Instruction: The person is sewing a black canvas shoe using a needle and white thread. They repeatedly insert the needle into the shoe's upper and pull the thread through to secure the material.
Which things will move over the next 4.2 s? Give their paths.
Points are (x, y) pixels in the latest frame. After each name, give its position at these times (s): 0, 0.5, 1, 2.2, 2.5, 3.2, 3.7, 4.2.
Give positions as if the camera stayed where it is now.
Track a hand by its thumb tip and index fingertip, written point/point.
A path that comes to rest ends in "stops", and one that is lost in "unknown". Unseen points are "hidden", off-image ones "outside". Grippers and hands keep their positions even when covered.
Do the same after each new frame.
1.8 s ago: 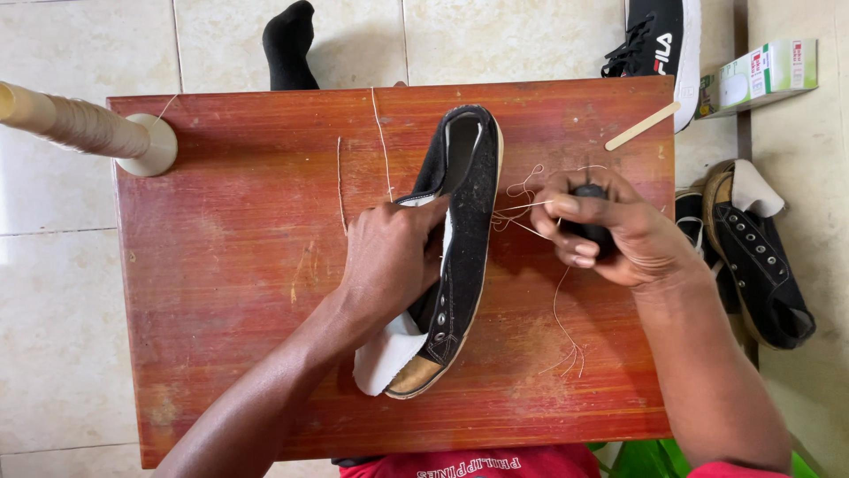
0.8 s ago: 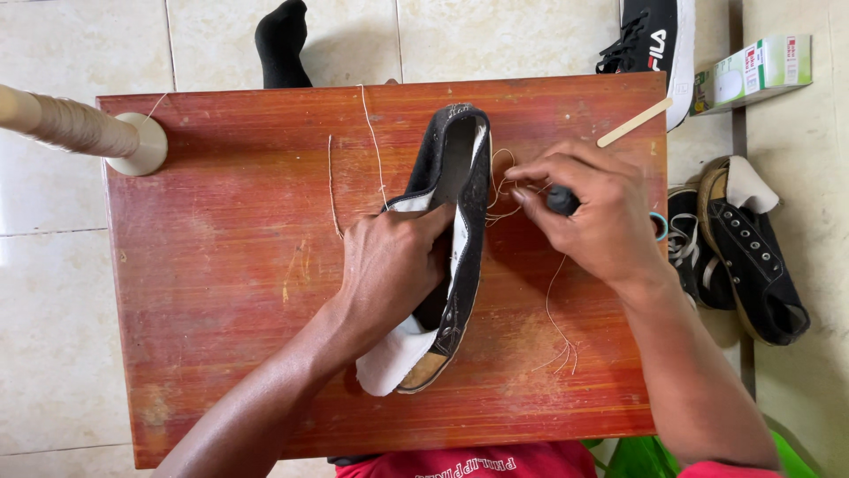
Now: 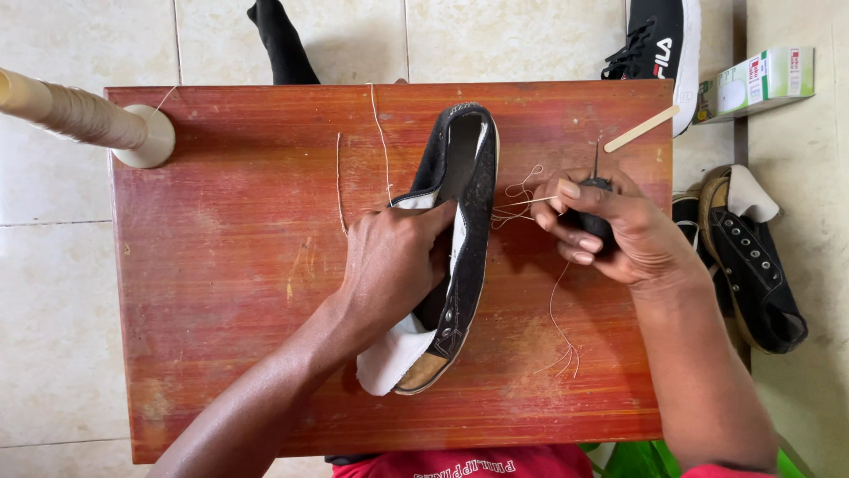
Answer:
black canvas shoe: (446, 252) (447, 252) (443, 251) (376, 270) (372, 264) (366, 268) (365, 268) (370, 275)
black-handled stitching awl: (593, 210) (571, 207) (545, 221) (660, 192) (626, 180) (568, 205) (613, 169) (490, 227)
white sewing thread: (520, 206) (515, 206) (505, 218) (525, 206) (489, 187) (483, 193) (523, 172) (450, 199)
left hand: (434, 251)/(453, 216) (437, 243)/(456, 216) (430, 240)/(451, 228) (474, 254)/(468, 255) (457, 258)/(456, 251) (447, 255)/(451, 251) (451, 267)/(454, 264) (282, 207)/(293, 198)
right hand: (566, 190)/(561, 212) (534, 205)/(530, 196) (495, 230)/(504, 231) (654, 145)/(640, 160) (569, 152)/(581, 135) (511, 195)/(518, 157) (575, 143)/(588, 154) (448, 217)/(448, 204)

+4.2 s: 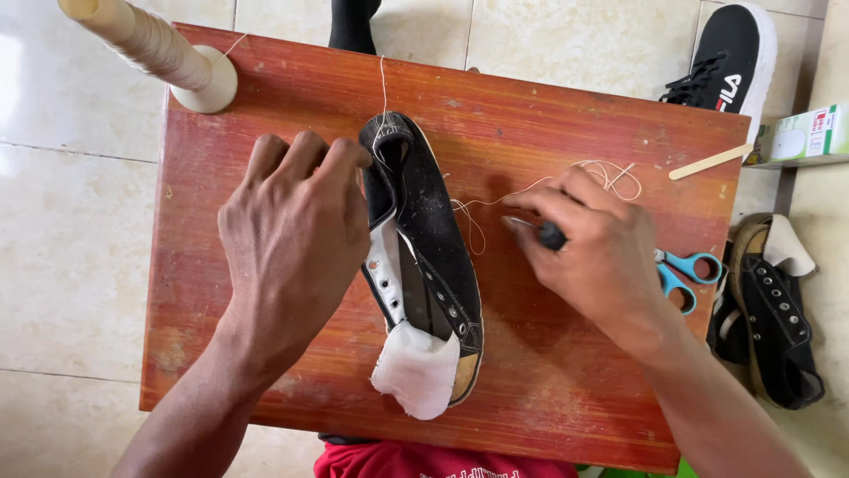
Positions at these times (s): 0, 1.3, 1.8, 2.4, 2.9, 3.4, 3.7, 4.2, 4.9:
black canvas shoe: (422, 263) (435, 262) (435, 253) (436, 252) (453, 248) (447, 250) (450, 250) (465, 242) (455, 246)
black-handled stitching awl: (548, 235) (528, 226) (534, 230) (533, 227) (540, 221) (550, 229) (543, 235) (553, 226) (560, 231)
white sewing thread: (511, 199) (590, 182) (593, 180) (598, 173) (603, 176) stops
left hand: (346, 178)/(359, 171) (432, 244)/(455, 193) (422, 218)/(452, 209) (391, 205)/(396, 181) (480, 220)/(483, 185) (454, 236)/(478, 209) (467, 226)/(475, 220) (477, 197)/(487, 171) (481, 237)/(472, 216)
right hand: (504, 217)/(508, 204) (506, 233)/(511, 220) (517, 237)/(525, 224) (512, 228)/(518, 221) (524, 229)/(537, 230) (533, 237)/(542, 234) (534, 241)/(557, 241) (515, 235)/(549, 223) (537, 231)/(538, 220)

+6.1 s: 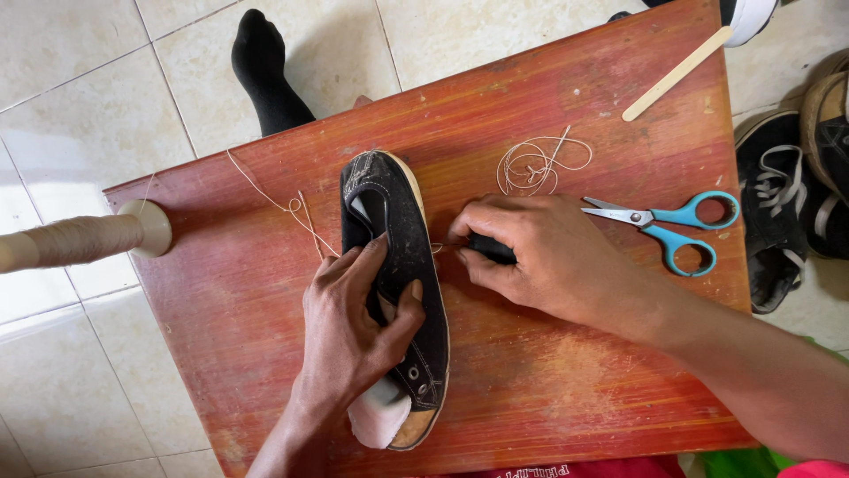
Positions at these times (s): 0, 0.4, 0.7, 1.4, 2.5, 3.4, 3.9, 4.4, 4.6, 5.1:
black canvas shoe: (398, 299) (397, 300) (393, 304) (380, 317) (410, 299) (393, 312) (410, 300) (406, 302) stops
black-handled stitching awl: (490, 247) (478, 243) (461, 240) (478, 234) (478, 229) (482, 233) (522, 222) (525, 221) (511, 224) (545, 218)
white sewing thread: (537, 166) (537, 166) (537, 166) (510, 175) (535, 154) (520, 167) (519, 161) (512, 165) (513, 162) (520, 192)
left hand: (415, 291)/(399, 263) (424, 289)/(408, 249) (429, 293)/(415, 254) (338, 286)/(334, 266) (395, 253)/(418, 248) (373, 291)/(399, 266) (408, 291)/(407, 265) (397, 297)/(401, 280) (389, 290)/(412, 261) (389, 271)/(414, 235)
right hand: (462, 256)/(458, 242) (464, 254)/(461, 241) (451, 255)/(462, 241) (470, 250)/(464, 238) (464, 250)/(469, 223) (466, 250)/(479, 227) (511, 226)/(514, 227) (527, 225)/(531, 228) (485, 232)/(501, 226) (515, 245)/(530, 228)

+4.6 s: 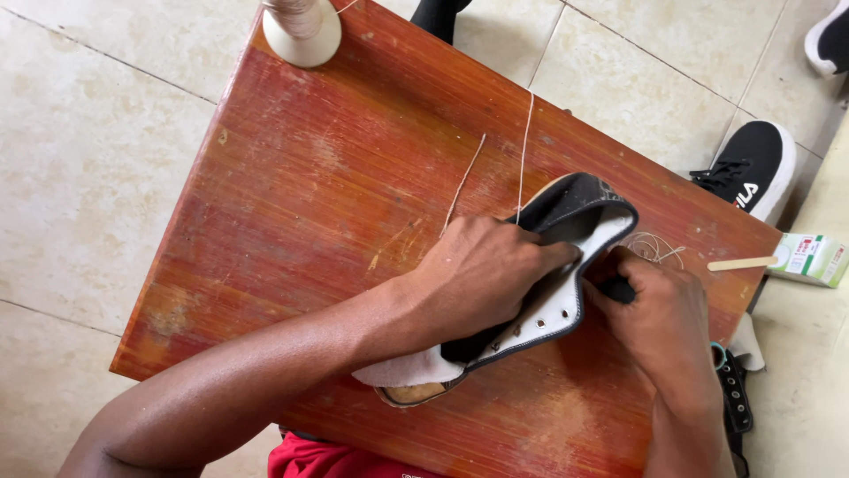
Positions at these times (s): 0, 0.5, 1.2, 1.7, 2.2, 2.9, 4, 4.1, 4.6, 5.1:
black-handled stitching awl: (614, 288) (660, 301) (639, 287) (675, 282) (678, 293) (674, 298) (670, 299) (716, 322) (787, 368) (790, 317)
white sewing thread: (650, 248) (593, 267) (571, 265) (573, 265) (579, 257) (578, 269) (583, 267) (605, 264) (629, 288) (641, 342)
left hand: (523, 274)/(559, 265) (533, 260)/(571, 247) (516, 271)/(540, 248) (513, 274)/(530, 261) (523, 275)/(526, 263) (513, 274)/(528, 265) (511, 275)/(523, 266) (520, 270)/(537, 253) (663, 348)/(657, 316) (613, 422)/(610, 419)
right hand: (585, 280)/(601, 283) (614, 305)/(645, 302) (596, 278)/(604, 280) (615, 263)/(623, 251) (637, 264)/(618, 269) (622, 297)/(625, 291) (638, 290)/(630, 300) (695, 288)/(672, 311) (768, 355)/(737, 356) (813, 270)/(790, 273)

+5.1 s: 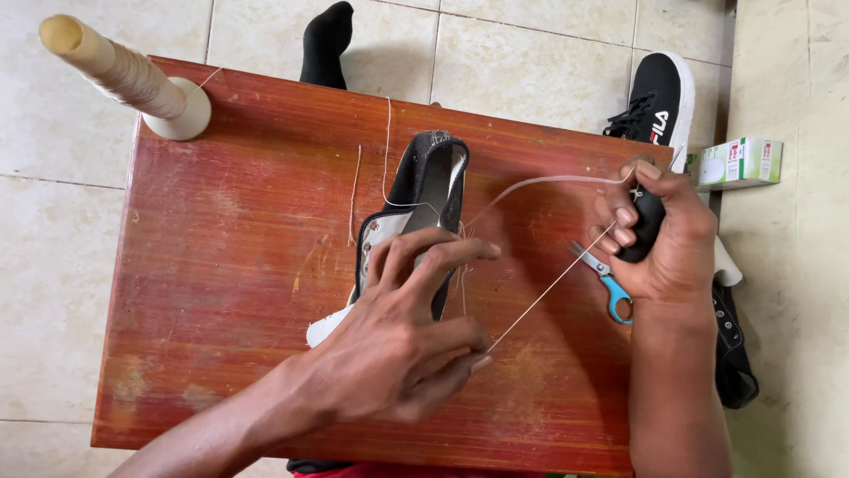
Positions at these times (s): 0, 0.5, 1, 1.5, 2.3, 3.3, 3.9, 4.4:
black-handled stitching awl: (643, 219) (641, 185) (567, 330) (566, 320) (512, 242) (535, 235) (536, 236) (542, 238)
white sewing thread: (550, 285) (563, 275) (491, 303) (499, 330) (494, 313) (492, 307) (491, 309) (498, 311)
left hand: (478, 356)/(477, 355) (498, 439)/(476, 434) (496, 384)/(485, 380) (499, 390)/(484, 384) (419, 230)/(423, 213) (364, 198)/(356, 189) (435, 231)/(444, 213) (407, 260)/(432, 221)
right hand: (643, 172)/(631, 181) (607, 158)/(603, 167) (525, 373)/(537, 367) (519, 360)/(543, 355) (490, 250)/(493, 234) (494, 234)/(502, 249) (496, 231)/(510, 249) (501, 233)/(508, 245)

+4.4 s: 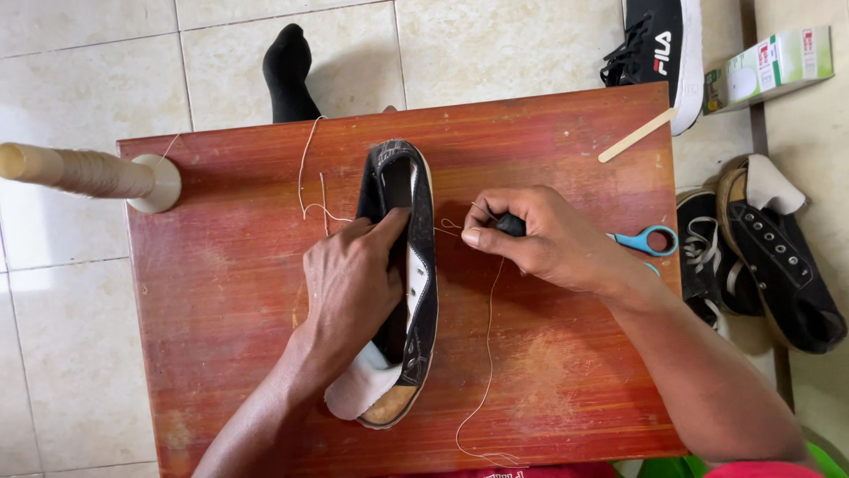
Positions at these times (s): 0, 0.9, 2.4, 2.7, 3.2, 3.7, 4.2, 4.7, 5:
black canvas shoe: (394, 283) (401, 281) (398, 281) (398, 282) (398, 280) (399, 284) (380, 303) (388, 298) (374, 309)
black-handled stitching awl: (509, 227) (507, 221) (489, 222) (489, 223) (482, 224) (459, 213) (464, 210) (473, 218) (475, 220)
white sewing thread: (491, 308) (486, 324) (486, 324) (486, 324) (486, 324) (486, 324) (486, 324) (487, 327) (480, 333)
left hand: (389, 275)/(404, 230) (450, 261)/(422, 226) (419, 258)/(409, 225) (420, 256)/(409, 219) (420, 257)/(412, 212) (430, 258)/(430, 220) (370, 243)/(380, 213) (386, 246)/(391, 239) (384, 290)/(383, 281)
right hand: (465, 233)/(477, 242) (486, 214)/(466, 208) (462, 233)/(464, 217) (462, 233)/(463, 218) (460, 231)/(464, 222) (437, 225)/(462, 214) (442, 226)/(453, 208) (450, 233)/(461, 214) (454, 236)/(460, 216)

